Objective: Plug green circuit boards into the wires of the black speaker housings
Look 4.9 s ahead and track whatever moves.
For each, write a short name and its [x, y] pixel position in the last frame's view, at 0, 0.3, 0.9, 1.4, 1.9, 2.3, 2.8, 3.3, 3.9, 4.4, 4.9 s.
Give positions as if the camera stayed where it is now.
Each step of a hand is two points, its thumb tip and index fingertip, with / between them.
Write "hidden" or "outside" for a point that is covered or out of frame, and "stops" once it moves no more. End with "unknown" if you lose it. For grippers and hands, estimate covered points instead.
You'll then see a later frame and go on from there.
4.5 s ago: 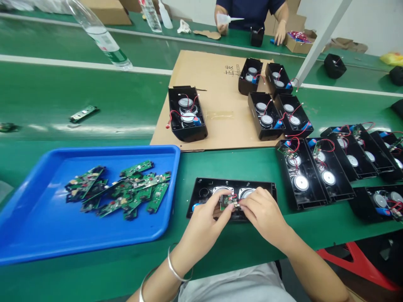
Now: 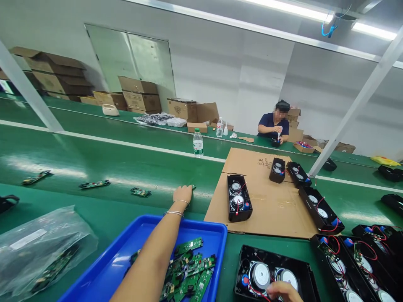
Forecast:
green circuit board: [190, 187] [200, 199] outside outside outside outside outside [266, 280] [263, 282] stops
left hand: [198, 185]/[196, 183] [205, 197]/[203, 193] outside outside/[234, 295] outside/[246, 298] outside outside [274, 287]/[267, 274] [272, 287]/[267, 273] [269, 289]/[268, 274] [269, 287]/[271, 274]

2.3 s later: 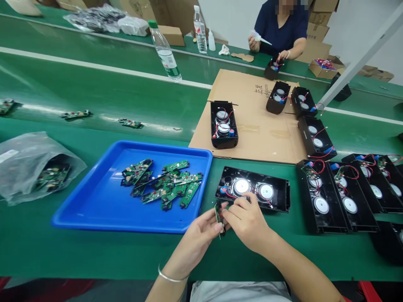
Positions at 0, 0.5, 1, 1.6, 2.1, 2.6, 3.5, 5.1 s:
green circuit board: [220, 218] [225, 215] [237, 193] [234, 195] [238, 197] stops
left hand: [225, 220]/[227, 204] [234, 217]/[231, 204] [246, 195]/[242, 187] [245, 195]/[243, 186] [243, 196]/[244, 187] [242, 195]/[247, 187] [242, 196]/[241, 189] [247, 194]/[250, 188]
right hand: [226, 213]/[222, 218] [271, 200]/[256, 201] [258, 186]/[254, 188] [250, 190]/[248, 198] [251, 191]/[247, 197] [248, 190]/[246, 192] [256, 189]/[249, 183] [250, 194]/[247, 189]

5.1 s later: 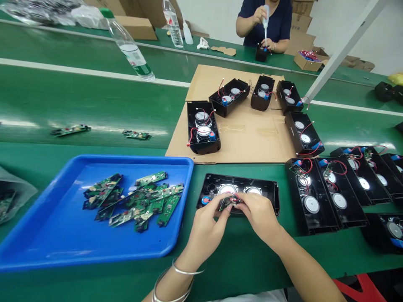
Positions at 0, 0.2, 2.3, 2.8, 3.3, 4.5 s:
black speaker housing: [239, 195] [239, 195] hidden [353, 159] stops
black speaker housing: [229, 96] [229, 96] hidden [252, 121] [249, 218] [249, 218]
black speaker housing: [263, 92] [263, 92] [263, 92] [263, 92] [266, 91] [266, 139]
green circuit board: [228, 202] [227, 203] outside outside hidden hidden

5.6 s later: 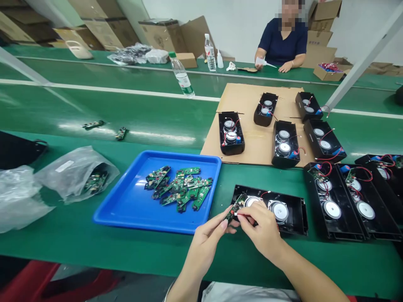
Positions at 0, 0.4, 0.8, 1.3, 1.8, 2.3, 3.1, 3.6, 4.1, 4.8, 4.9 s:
green circuit board: [236, 208] [226, 211] [220, 213] [221, 206] [223, 204] [223, 205] [233, 233] [251, 212] [251, 213] [252, 219] [251, 220]
left hand: [228, 221]/[233, 209] [233, 217]/[229, 196] [231, 208]/[228, 201] [222, 203]/[224, 195] [217, 200]/[225, 193] [218, 205]/[224, 195] [243, 233]/[241, 221] [254, 214]/[256, 203] [252, 214]/[254, 201] [252, 215]/[260, 209] [252, 216]/[261, 211]
right hand: [241, 212]/[237, 219] [243, 211]/[237, 210] [237, 205]/[236, 219] [230, 201]/[228, 214] [230, 201]/[225, 210] [230, 204]/[224, 208] [280, 227]/[272, 232] [269, 205]/[264, 211] [263, 209]/[260, 219] [259, 209]/[255, 211] [259, 210]/[255, 213]

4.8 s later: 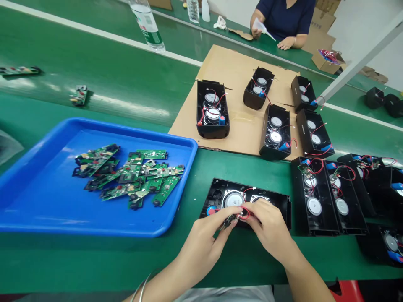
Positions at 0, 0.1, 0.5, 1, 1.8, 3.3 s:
green circuit board: [232, 219] [231, 220] [232, 218] [233, 212] [239, 211] hidden
left hand: [233, 219]/[245, 211] [233, 220]/[244, 214] [233, 221]/[237, 211] [237, 216]/[238, 204] [239, 216]/[245, 206] unknown
right hand: [243, 213]/[238, 213] [243, 213]/[237, 214] [254, 188]/[249, 188] [255, 220]/[254, 229] [251, 213]/[246, 221] [242, 216]/[234, 197]

